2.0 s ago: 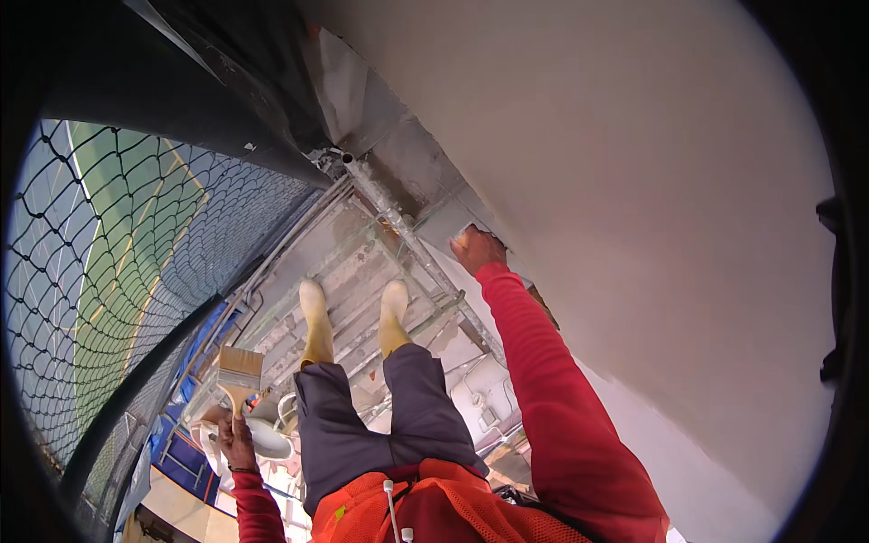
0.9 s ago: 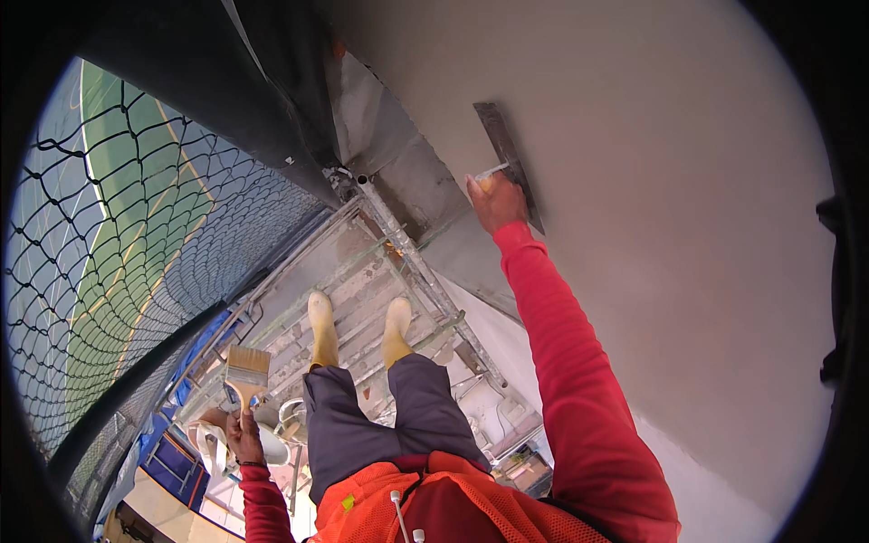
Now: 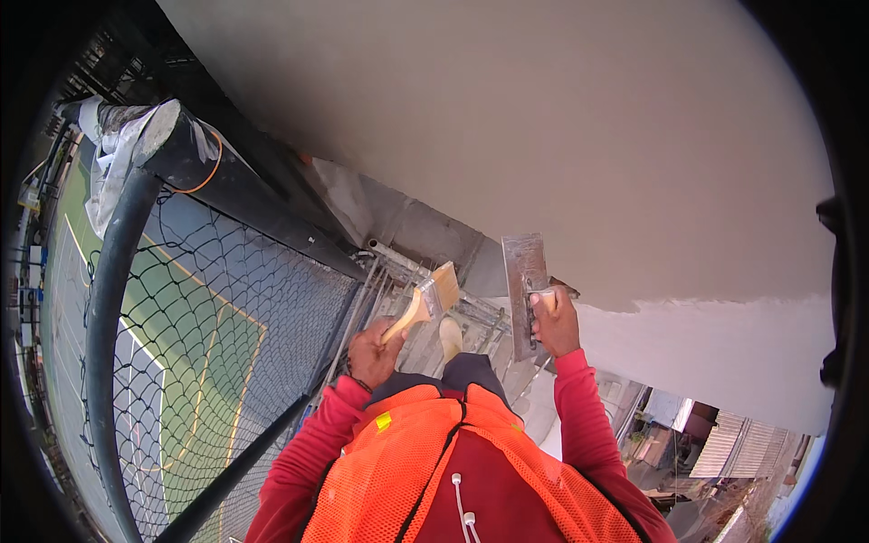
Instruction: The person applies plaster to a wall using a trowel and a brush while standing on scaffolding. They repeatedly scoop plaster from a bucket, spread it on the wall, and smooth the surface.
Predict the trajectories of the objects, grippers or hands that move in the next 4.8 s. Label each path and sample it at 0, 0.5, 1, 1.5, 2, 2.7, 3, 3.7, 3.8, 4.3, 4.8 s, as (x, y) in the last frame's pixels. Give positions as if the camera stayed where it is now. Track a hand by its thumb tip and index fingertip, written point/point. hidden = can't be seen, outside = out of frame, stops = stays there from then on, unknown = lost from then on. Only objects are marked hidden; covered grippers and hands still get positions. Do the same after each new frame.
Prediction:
steel plastering trowel: (525, 291) (456, 332) (519, 336) (507, 290) (492, 321) (499, 332) (487, 329) (506, 253) (510, 253) (551, 234) (542, 275)
wooden-handled paintbrush: (426, 301) (450, 331) (383, 299) (329, 313) (469, 295) (501, 334) (494, 314) (360, 285) (360, 285) (359, 270) (364, 275)
left hand: (403, 335)/(398, 328) (422, 353)/(419, 343) (367, 309)/(357, 302) (317, 320)/(304, 312) (451, 297)/(454, 286) (482, 324)/(492, 319) (474, 309)/(479, 303) (350, 285)/(345, 275) (347, 286)/(341, 276) (361, 276)/(355, 267) (351, 273)/(348, 264)
right hand: (532, 296)/(539, 304) (482, 336)/(469, 345) (532, 348)/(517, 347) (515, 298)/(509, 294) (502, 326)/(495, 312) (505, 342)/(493, 336) (502, 338)/(484, 338) (513, 267)/(505, 263) (516, 268)/(509, 263) (547, 253)/(532, 248) (548, 292)/(540, 285)

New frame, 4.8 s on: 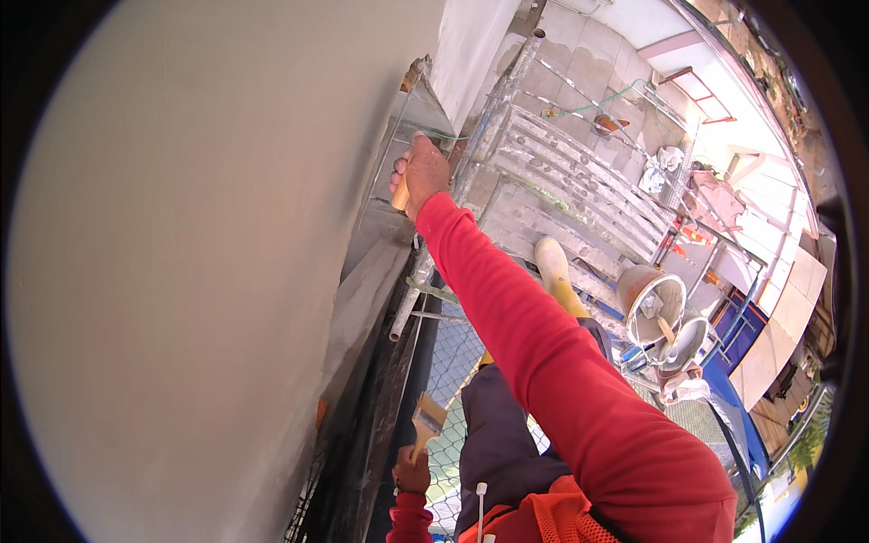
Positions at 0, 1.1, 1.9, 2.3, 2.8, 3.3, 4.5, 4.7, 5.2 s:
steel plastering trowel: (384, 156) (141, 514) (510, 321) (431, 277) (421, 129) (368, 108) (319, 378) (395, 304) (436, 283)
wooden-handled paintbrush: (426, 424) (413, 402) (474, 333) (445, 280) (435, 303) (440, 315) (419, 323) (418, 324) (428, 328)
left hand: (424, 451)/(415, 448) (410, 442)/(399, 437) (493, 383)/(475, 377) (457, 301)/(446, 302) (448, 326)/(437, 325) (455, 337)/(446, 339) (437, 336)/(426, 337) (436, 339)/(426, 341) (441, 346)/(436, 346)
right hand: (418, 135)/(406, 154) (191, 500)/(219, 480) (496, 281)/(519, 309) (469, 291)/(482, 281) (462, 149)/(451, 130) (399, 111)/(398, 100) (378, 369)/(357, 343) (423, 306)/(420, 280) (410, 254)/(426, 273)

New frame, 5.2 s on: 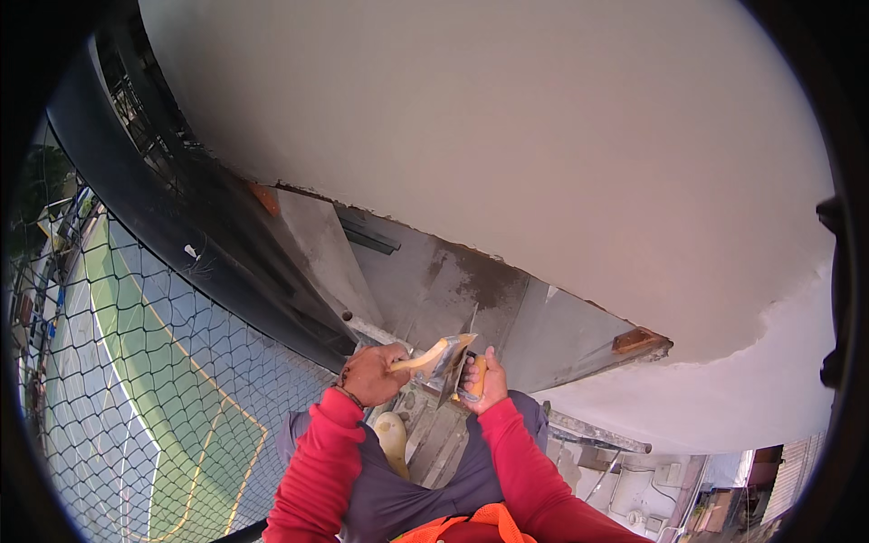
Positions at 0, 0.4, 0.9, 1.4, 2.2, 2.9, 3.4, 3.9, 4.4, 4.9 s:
steel plastering trowel: (455, 372) (437, 351) (617, 333) (658, 349) (665, 260) (718, 344) (713, 339) (699, 300) (697, 354) (668, 364)
wooden-handled paintbrush: (437, 357) (423, 336) (409, 348) (399, 362) (403, 366) (399, 367) (398, 372) (423, 375) (420, 375) (414, 377)
left hand: (410, 372)/(404, 366) (403, 357)/(397, 347) (391, 353)/(382, 344) (380, 366)/(372, 356) (381, 369)/(374, 360) (378, 370)/(372, 360) (380, 377)/(372, 367) (401, 377)/(395, 367) (398, 378)/(391, 368) (395, 380)/(387, 370)
right hand: (492, 345)/(472, 361) (469, 349)/(450, 368) (605, 353)/(601, 358) (660, 360)/(652, 362) (651, 272)/(643, 284) (712, 354)/(703, 360) (712, 346)/(704, 349) (690, 330)/(685, 338) (692, 362)/(682, 368) (668, 368)/(660, 377)

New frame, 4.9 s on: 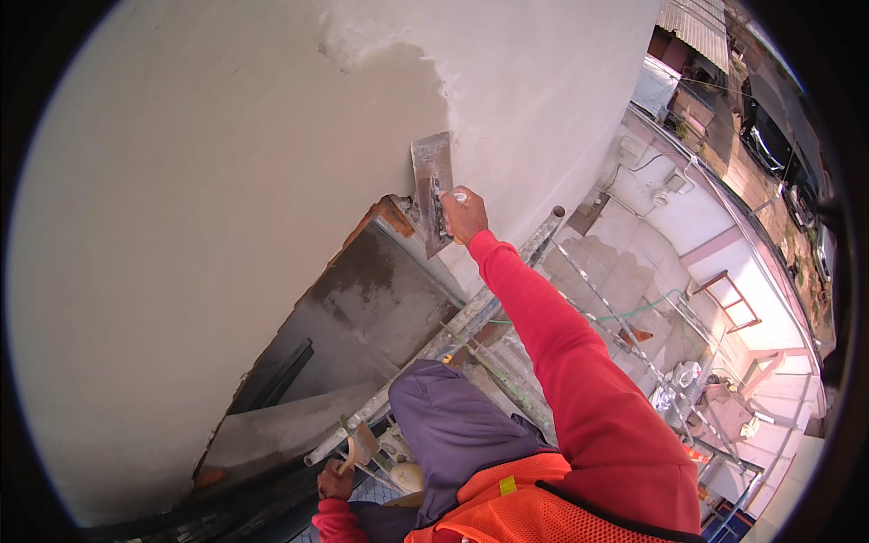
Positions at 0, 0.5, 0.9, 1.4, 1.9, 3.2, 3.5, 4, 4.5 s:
steel plastering trowel: (434, 189) (425, 161) (426, 235) (431, 249) (473, 278) (389, 223) (438, 216) (410, 207) (330, 201)
wooden-handled paintbrush: (358, 447) (360, 443) (361, 446) (359, 438) (441, 340) (288, 477) (292, 462) (299, 463) (299, 460)
left hand: (352, 466)/(344, 467) (353, 463)/(346, 463) (354, 466)/(346, 466) (353, 459)/(344, 460) (404, 384)/(397, 368) (287, 502)/(283, 502) (293, 490)/(289, 491) (297, 484)/(295, 487) (297, 484)/(295, 486)
right hand: (439, 190)/(447, 204) (431, 166)/(435, 180) (430, 233)/(432, 245) (438, 244)/(437, 255) (496, 260)/(469, 264) (407, 228)/(419, 227) (448, 232)/(452, 239) (425, 202)/(421, 218) (334, 223)/(351, 233)

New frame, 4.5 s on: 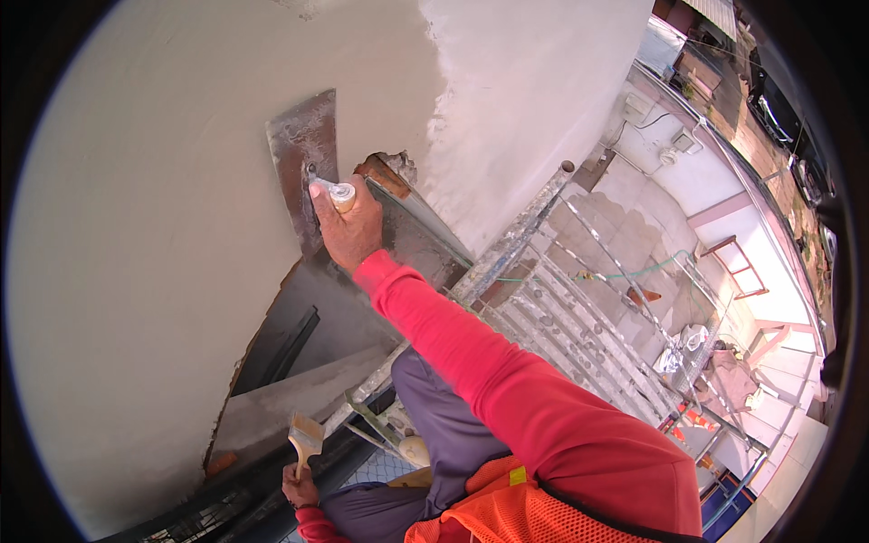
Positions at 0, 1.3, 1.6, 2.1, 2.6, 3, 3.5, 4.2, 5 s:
steel plastering trowel: (307, 167) (324, 99) (403, 142) (494, 235) (510, 231) (496, 232) (496, 239) (510, 227) hidden
wooden-handled paintbrush: (304, 441) (316, 434) (301, 385) hidden (290, 54) hidden outside (249, 14) (291, 437)
left hand: (304, 466)/(302, 469) (313, 458)/(308, 460) (292, 432)/(285, 430) unknown
right hand: (313, 191)/(334, 200) (330, 118)/(359, 129) (418, 163)/(431, 183) (503, 245)/(510, 260) (517, 248)/(525, 263) (507, 248)/(515, 263) (506, 251)/(513, 264) (521, 239)/(527, 250) unknown

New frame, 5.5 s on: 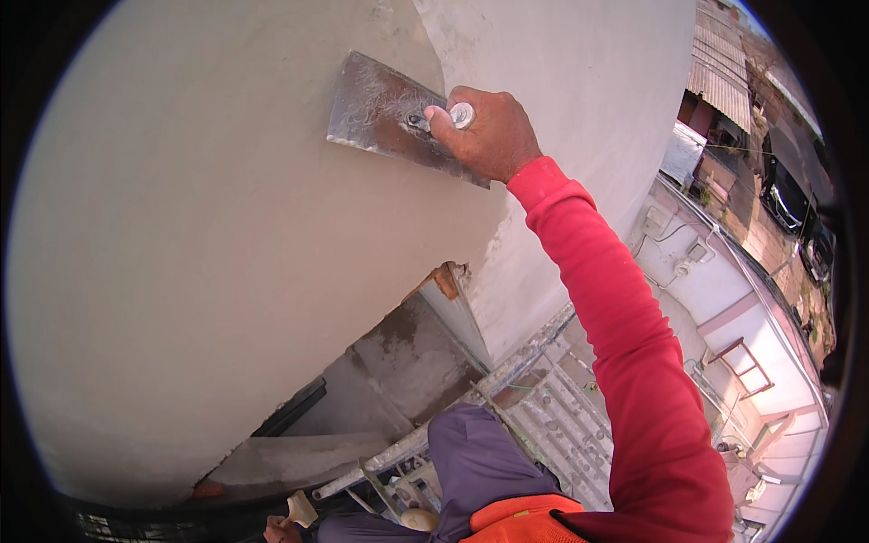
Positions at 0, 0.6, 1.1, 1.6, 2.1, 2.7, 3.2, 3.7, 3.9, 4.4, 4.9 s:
steel plastering trowel: (401, 119) (406, 234) (379, 181) (357, 46) (385, 259) (282, 116) (381, 207) outside outside (309, 209) (379, 283)
wooden-handled paintbrush: (300, 510) (305, 521) (311, 517) (316, 512) (318, 505) (319, 506) (321, 504) (322, 499) (324, 499) (326, 494) (324, 501)
left hand: (286, 521)/(282, 521) (292, 535)/(286, 533) (301, 532)/(297, 534) (305, 528)/(301, 530) (305, 520)/(301, 521) stops
right hand: (432, 121)/(455, 131) (427, 235)/(447, 236) (411, 175)/(441, 177) (384, 36)/(420, 41) (404, 249)/(425, 244) (311, 117)/(354, 110) (396, 214)/(423, 208) outside outside (330, 198)/(362, 191) (401, 283)/(426, 280)

